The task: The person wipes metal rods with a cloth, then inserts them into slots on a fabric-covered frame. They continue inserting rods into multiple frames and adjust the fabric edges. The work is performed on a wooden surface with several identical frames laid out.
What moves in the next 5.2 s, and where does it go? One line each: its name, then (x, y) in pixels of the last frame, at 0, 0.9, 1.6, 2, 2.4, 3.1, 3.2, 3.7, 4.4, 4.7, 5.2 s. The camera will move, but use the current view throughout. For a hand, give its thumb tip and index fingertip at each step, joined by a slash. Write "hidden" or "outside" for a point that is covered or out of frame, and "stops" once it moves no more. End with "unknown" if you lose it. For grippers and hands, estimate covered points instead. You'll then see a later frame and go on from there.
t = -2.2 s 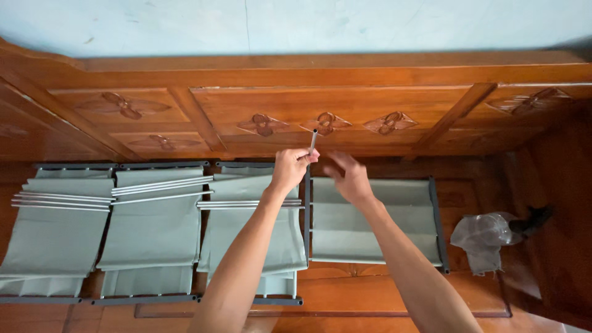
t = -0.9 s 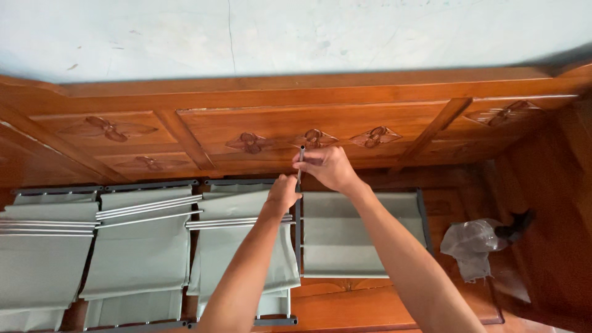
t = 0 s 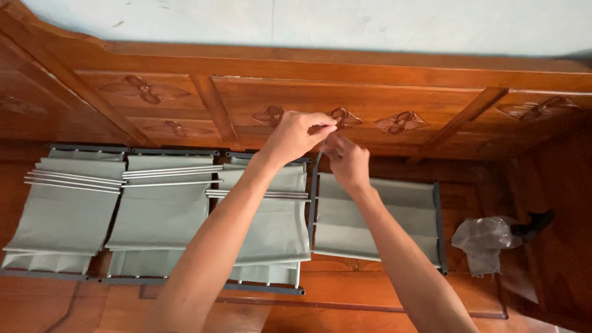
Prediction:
silver metal rod: (268, 192) (280, 192) (446, 165) (531, 176) (526, 169) (523, 157) (521, 155) (516, 153) (522, 156) (528, 156) (513, 162)
left hand: (333, 129)/(334, 121) (278, 195)/(279, 185) (431, 170)/(436, 160) (485, 184)/(496, 175) (476, 174)/(480, 168) (474, 165)/(480, 160) (474, 164)/(479, 160) (467, 163)/(474, 159) (531, 141)/(524, 130) (525, 145)/(513, 135) (492, 146)/(509, 148)
right hand: (328, 146)/(330, 140) (312, 193)/(311, 192) (426, 181)/(424, 165) (515, 174)/(518, 168) (514, 160)/(522, 155) (512, 146)/(517, 139) (511, 145)/(517, 137) (509, 142)/(514, 136) (497, 151)/(504, 147) (436, 195)/(442, 196) (434, 198)/(437, 200)

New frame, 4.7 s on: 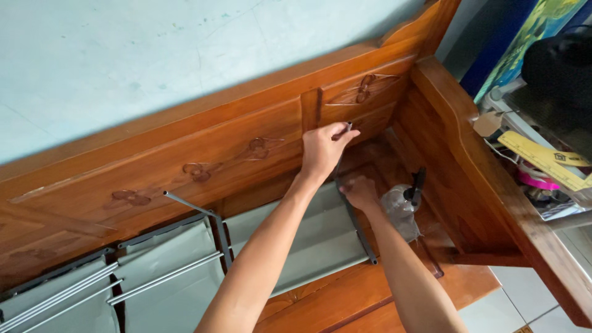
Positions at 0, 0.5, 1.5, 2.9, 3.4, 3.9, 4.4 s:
left hand: (356, 132)/(346, 126) (340, 140)/(351, 137) (342, 142)/(355, 135) (192, 213)/(190, 206) (191, 211)/(198, 203) (171, 240)/(178, 230) (160, 294)/(167, 286)
right hand: (339, 190)/(345, 189) (338, 194)/(342, 195) (333, 177)/(335, 171) (328, 166)/(331, 162) (328, 166)/(331, 161) (254, 207)/(259, 207) (223, 257)/(223, 249)

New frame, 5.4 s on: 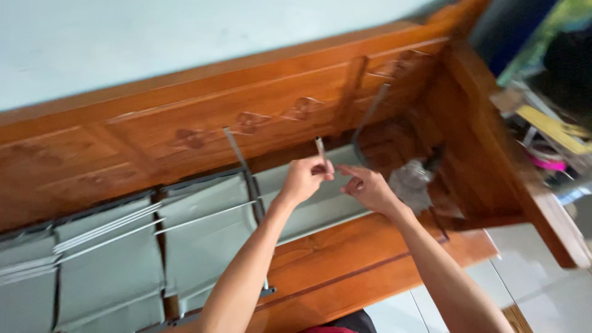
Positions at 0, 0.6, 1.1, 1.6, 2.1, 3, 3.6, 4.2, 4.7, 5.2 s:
silver metal rod: (323, 159) (430, 184) (430, 192) (435, 191) (441, 190) (441, 192) (437, 189) (437, 190) (420, 188) (422, 185)
gray fabric shelf with dark end bars: (313, 194) (313, 194) (323, 192) (321, 191) (325, 195) (322, 193) (315, 194) (323, 186) (327, 184) (322, 185)
left hand: (329, 175)/(331, 171) (421, 197)/(422, 189) (423, 206)/(422, 196) (421, 200)/(423, 197) (419, 197)/(426, 200) (428, 198)/(436, 197) (430, 196)/(430, 189) (418, 193)/(428, 197) (397, 196)/(399, 179) (362, 205)/(360, 207)
right hand: (346, 188)/(342, 168) (402, 207)/(401, 202) (400, 213)/(400, 209) (395, 209)/(398, 207) (401, 210)/(410, 208) (399, 213)/(407, 210) (403, 209)/(402, 204) (397, 210)/(402, 207) (399, 200)/(401, 195) (396, 201)/(398, 197)

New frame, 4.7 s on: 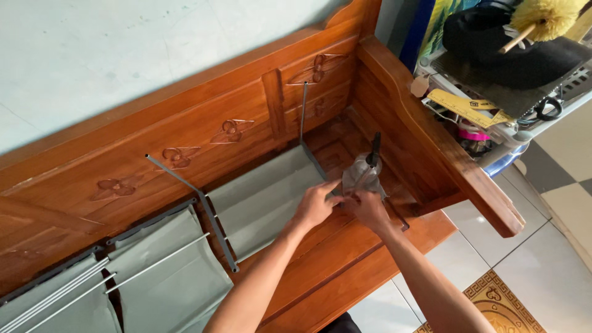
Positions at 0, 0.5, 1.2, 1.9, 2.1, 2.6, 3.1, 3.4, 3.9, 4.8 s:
silver metal rod: (354, 187) (359, 183) (366, 185) (364, 186) (364, 185) (362, 184) (365, 184) (364, 181) (359, 192) (368, 176)
left hand: (341, 197)/(339, 180) (317, 212)/(317, 214) (377, 182)/(378, 172) (378, 181)/(376, 173) (374, 178)/(373, 171) (365, 184)/(371, 181) (372, 178)/(376, 170) (368, 178)/(375, 173) (347, 186)/(350, 183) (141, 283)/(144, 277)
right hand: (346, 200)/(347, 195) (345, 201)/(346, 197) (350, 202)/(350, 196) (345, 210)/(347, 211) (348, 207)/(350, 207) (341, 211)/(347, 207) (345, 207)/(349, 202) (346, 206)/(350, 202) (354, 198)/(360, 195) (186, 223)/(179, 223)

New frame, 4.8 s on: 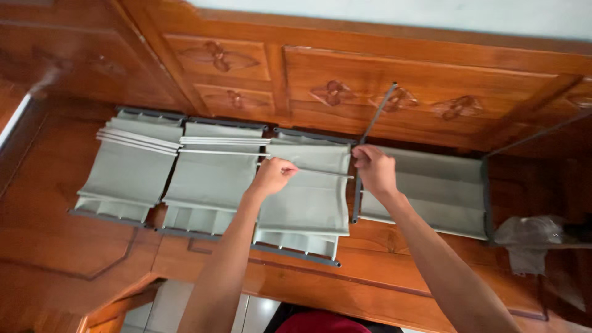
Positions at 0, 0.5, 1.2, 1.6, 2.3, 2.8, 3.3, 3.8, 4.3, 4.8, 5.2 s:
silver metal rod: (310, 170) (298, 164) (372, 148) (402, 168) (373, 197) (377, 208) (373, 211) (373, 213) (376, 213) (372, 221) (375, 226)
left hand: (292, 172)/(295, 170) (281, 175)/(281, 173) (378, 148)/(382, 147) (411, 170)/(415, 159) (380, 205)/(381, 196) (383, 210)/(385, 204) (368, 209)/(378, 213) (365, 211)/(377, 217) (368, 210)/(380, 218) (366, 217)/(378, 225) (385, 133)/(386, 111)
right hand: (360, 156)/(356, 151) (326, 172)/(325, 168) (391, 196)/(380, 181) (387, 212)/(384, 206) (358, 221)/(356, 219) (359, 221)/(358, 214) (356, 222)/(357, 217) (353, 224)/(355, 218) (357, 225)/(356, 222) (387, 223)/(386, 199) (373, 230)/(373, 218)

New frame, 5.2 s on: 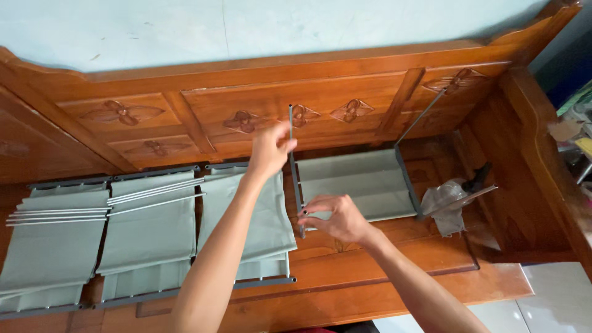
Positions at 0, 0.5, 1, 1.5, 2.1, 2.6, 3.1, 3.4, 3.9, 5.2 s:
gray fabric side panel: (246, 216) (246, 216) (246, 216) (246, 216) (246, 216) (245, 214) (246, 188) (223, 143) (234, 111) (246, 73)
left hand: (296, 142)/(290, 123) (294, 110)/(290, 103) (300, 132)/(289, 111) (314, 216)/(315, 211) (274, 226)/(274, 215) (275, 252)/(271, 250) (226, 189)/(225, 187) (186, 117)/(194, 110) (156, 97)/(154, 84) (217, 101)/(190, 83)
right hand: (303, 227)/(301, 216) (333, 200)/(326, 176) (306, 217)/(301, 211) (307, 218)/(307, 211) (309, 223)/(306, 218) (330, 204)/(324, 196) (312, 173)/(307, 168) (281, 152)/(282, 134) (297, 132)/(286, 95) (291, 86)/(279, 69)

